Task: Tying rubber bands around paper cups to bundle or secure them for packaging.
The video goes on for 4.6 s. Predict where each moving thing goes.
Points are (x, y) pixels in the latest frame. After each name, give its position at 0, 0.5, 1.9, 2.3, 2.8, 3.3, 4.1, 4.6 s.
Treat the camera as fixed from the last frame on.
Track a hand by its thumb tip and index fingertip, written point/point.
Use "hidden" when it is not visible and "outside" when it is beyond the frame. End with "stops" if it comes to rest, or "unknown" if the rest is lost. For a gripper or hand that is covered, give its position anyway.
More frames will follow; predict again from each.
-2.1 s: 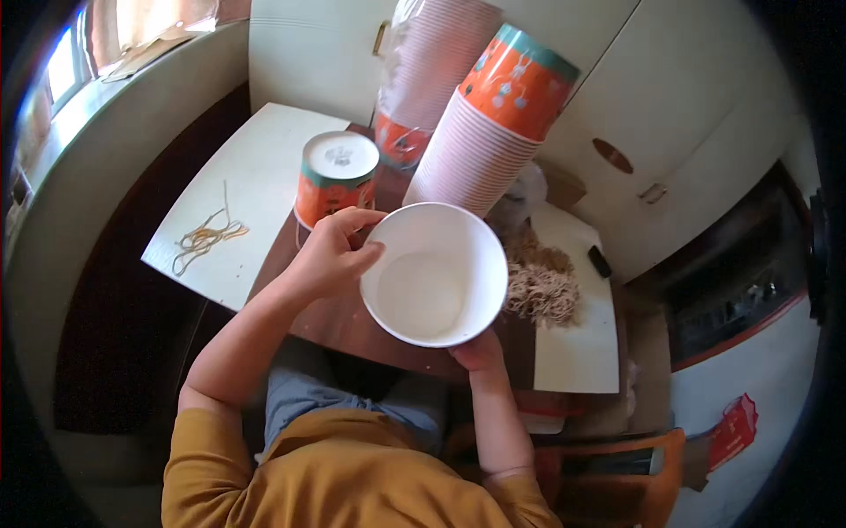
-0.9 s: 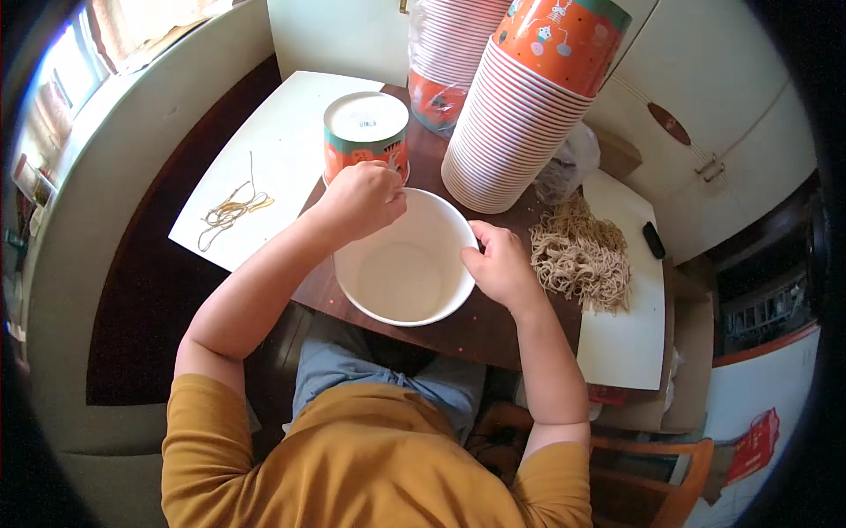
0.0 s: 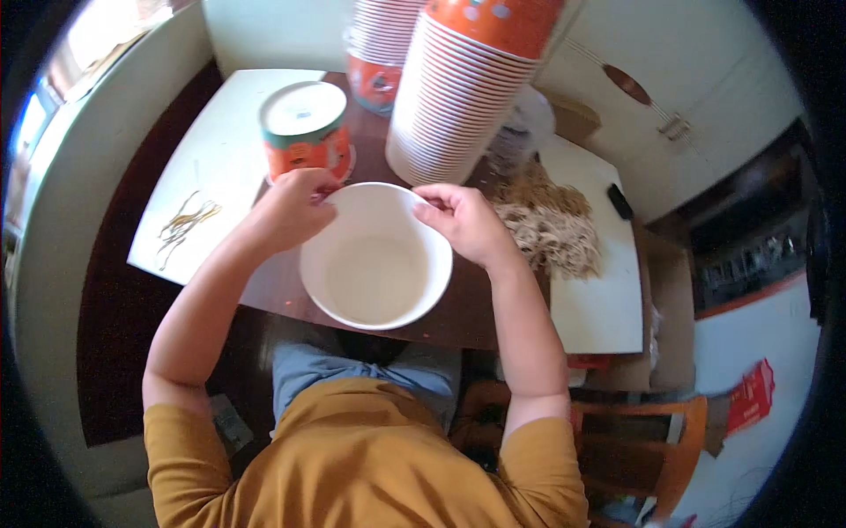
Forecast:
length of beige twine: hidden hidden (538, 183) (541, 26) (490, 207) (357, 233) (444, 232) (349, 256)
left hand: (329, 209)/(336, 194) (322, 223)/(326, 197) (527, 118)/(534, 109) outside (511, 110)/(503, 97) (311, 198)/(319, 181) (317, 223)/(326, 215) (316, 275)/(308, 271)
right hand: (413, 206)/(407, 197) (489, 252)/(491, 241) (514, 221)/(509, 231) (557, 239)/(554, 237) (550, 117)/(511, 94) (360, 235)/(363, 238) (337, 221)/(338, 222) (374, 319)/(381, 263)

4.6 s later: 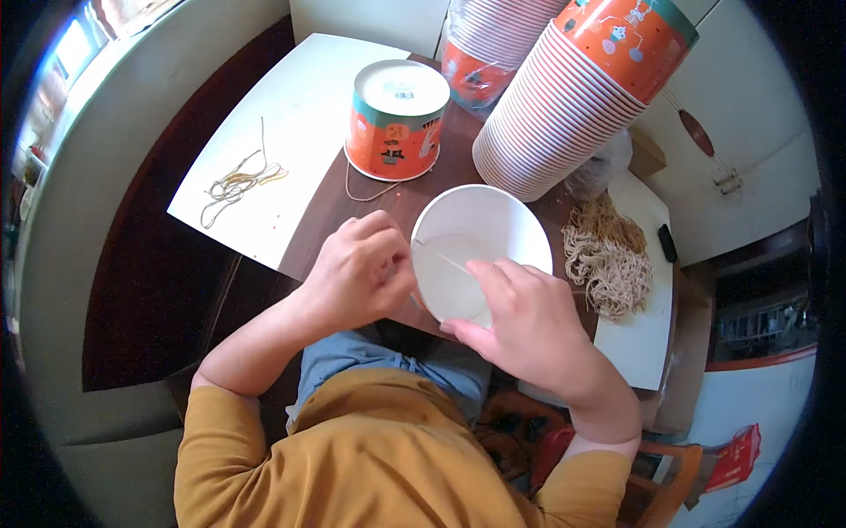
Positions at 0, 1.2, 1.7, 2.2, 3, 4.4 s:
orange paper bucket with white interior: (478, 253) (474, 212) (469, 212) (415, 179) (415, 179) (393, 175)
length of beige twine: (443, 257) (428, 273) (422, 261) (396, 262) (406, 257) (405, 252)
left hand: (400, 270)/(394, 265) (409, 290)/(431, 277) (409, 276)/(413, 270) (393, 252)/(388, 249) (393, 265)/(396, 253) (392, 258)/(397, 257)
right hand: (457, 327)/(475, 271) (448, 278)/(442, 252) (429, 283)/(436, 263) (405, 259)/(391, 247) (421, 251)/(401, 240) (434, 238)/(447, 230)

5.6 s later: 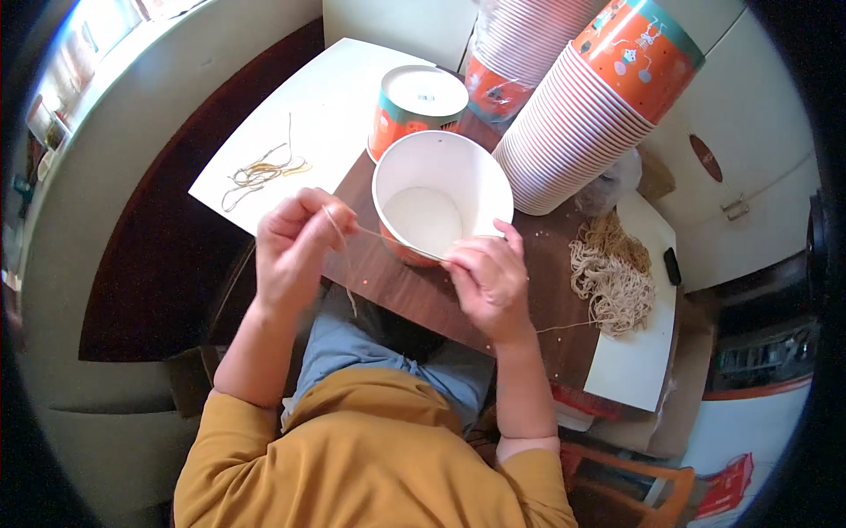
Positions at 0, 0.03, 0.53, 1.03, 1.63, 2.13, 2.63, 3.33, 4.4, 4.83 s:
orange paper bucket with white interior: (440, 198) (441, 201) (507, 253) (509, 260) (509, 260) (509, 260) (505, 250) (490, 238) (477, 248) (475, 253)
length of beige twine: (377, 235) (383, 232) (434, 226) (469, 253) (501, 278) (498, 278) (476, 246) (547, 213) (436, 290) (439, 295)
left hand: (333, 208)/(345, 218) (323, 197)/(335, 206) (336, 148)/(346, 151) (471, 242)/(478, 223) (452, 220)/(460, 209) (456, 220)/(465, 209) (425, 244)/(419, 240) (449, 294)/(458, 285) (417, 298)/(420, 295) (417, 297)/(418, 287)
right hand: (447, 262)/(452, 258) (456, 265)/(462, 261) (564, 294)/(563, 268) (466, 219)/(463, 206) (486, 226)/(484, 228) (474, 217)/(474, 221) (463, 293)/(486, 229) (451, 266)/(460, 253) (449, 307)/(452, 288) (461, 314)/(460, 301)

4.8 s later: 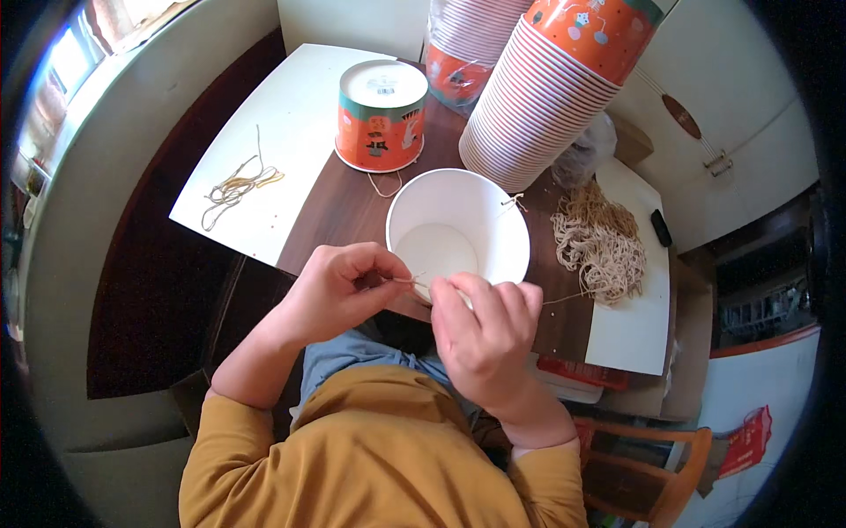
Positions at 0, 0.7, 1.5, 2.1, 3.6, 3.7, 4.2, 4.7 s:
orange paper bucket with white interior: (456, 238) (435, 217) (372, 205) (372, 206) (352, 206) (354, 217) (358, 201) (362, 160)
length of beige twine: (420, 284) (406, 277) (367, 222) (375, 223) (365, 202) (348, 201) (361, 190) (374, 219)
left hand: (399, 288)/(399, 278) (389, 282)/(390, 277) (376, 286)/(371, 278) (377, 290)/(375, 277) (353, 259)/(351, 259) (324, 237)/(335, 247) (350, 318)/(355, 321) (197, 231)/(229, 184)
right hand: (445, 300)/(441, 287) (423, 296)/(424, 282) (395, 276)/(383, 272) (397, 279)/(386, 279) (357, 270)/(367, 265) (361, 272)/(371, 269) (411, 234)/(421, 183) (444, 161)/(449, 129)

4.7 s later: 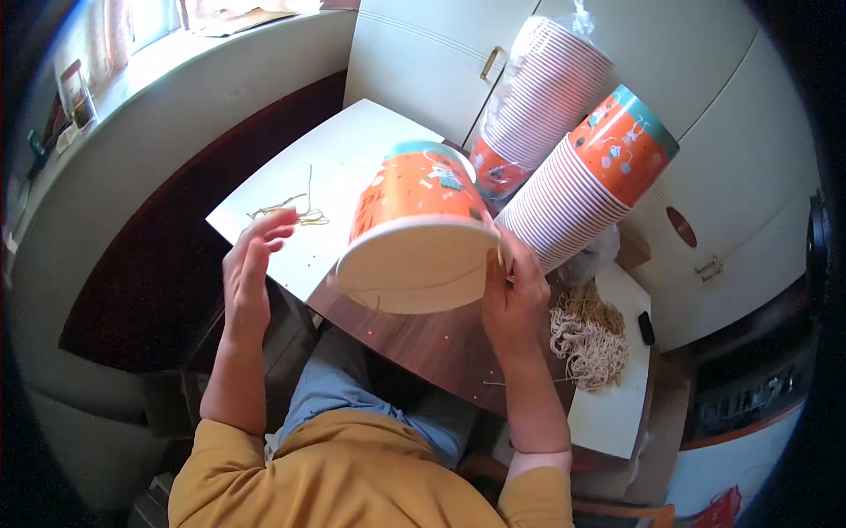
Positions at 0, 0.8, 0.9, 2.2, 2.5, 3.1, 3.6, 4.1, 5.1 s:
orange paper bucket with white interior: (420, 235) (459, 147) (461, 147) (432, 190) stops
orange paper bucket with white interior: (623, 143) (623, 143) (623, 143) (619, 142) (686, 75) (470, 312) (457, 329) (469, 329) (475, 341)
length of beige twine: (560, 380) (560, 380) (560, 380) (560, 380) (560, 380) (560, 380) (573, 370) (561, 335) (535, 303)
left hand: (274, 252)/(300, 218) (450, 184)/(417, 103) (451, 184)/(418, 105) (523, 238)/(526, 166) (535, 256)/(537, 191) (434, 266)/(444, 264) (423, 288)/(424, 268) (493, 343)/(505, 329) (436, 306)/(448, 283)
right hand: (488, 253)/(495, 228) (457, 186)/(497, 149) (458, 186)/(498, 149) (639, 119)/(654, 119) (722, 69)/(740, 73) (529, 337)/(527, 328) (511, 375)/(516, 373) (510, 348)/(515, 344) (501, 312)/(499, 309)

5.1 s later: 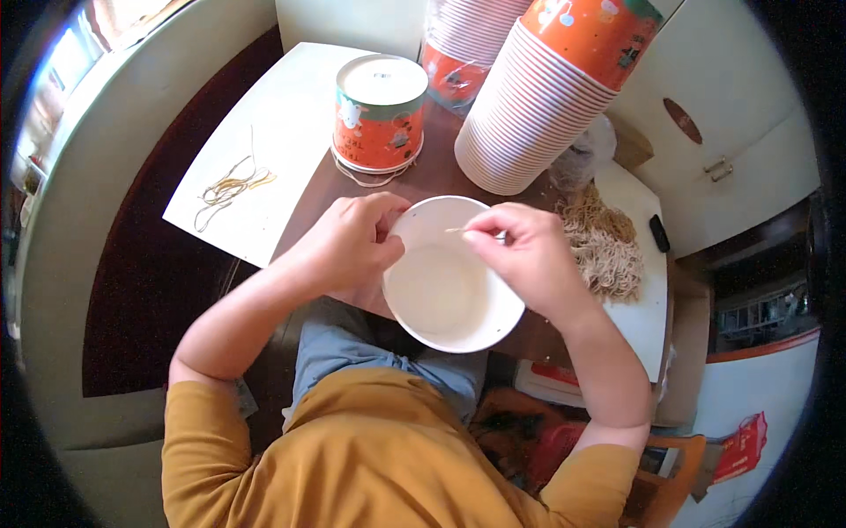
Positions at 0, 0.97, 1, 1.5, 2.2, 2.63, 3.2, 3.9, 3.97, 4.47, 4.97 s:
orange paper bucket with white interior: (452, 275) (456, 281) (457, 281) (463, 279) (465, 279) (467, 281) (441, 264) (419, 243) (419, 243) (435, 255) (450, 206)
length of beige twine: (463, 230) (514, 238) (511, 236) (514, 242) (511, 246) (510, 243) (435, 216) (409, 208) (402, 206) (348, 267) (399, 266)
left hand: (395, 242)/(406, 212) (399, 224)/(410, 219) (399, 224)/(410, 220) (397, 237)/(407, 233) (397, 239)/(407, 231) (397, 241)/(401, 232) (332, 206)/(343, 202) (314, 185)/(322, 183) (317, 181)/(325, 180) (357, 266)/(361, 255) (399, 284)/(390, 271)
right hand: (472, 235)/(471, 232) (425, 227)/(422, 229) (424, 227)/(421, 229) (429, 234)/(433, 242) (423, 241)/(422, 247) (419, 243)/(418, 244) (510, 219)/(511, 219) (502, 237)/(498, 195) (450, 236)/(447, 189) (396, 338)/(408, 325) (425, 316)/(427, 311)

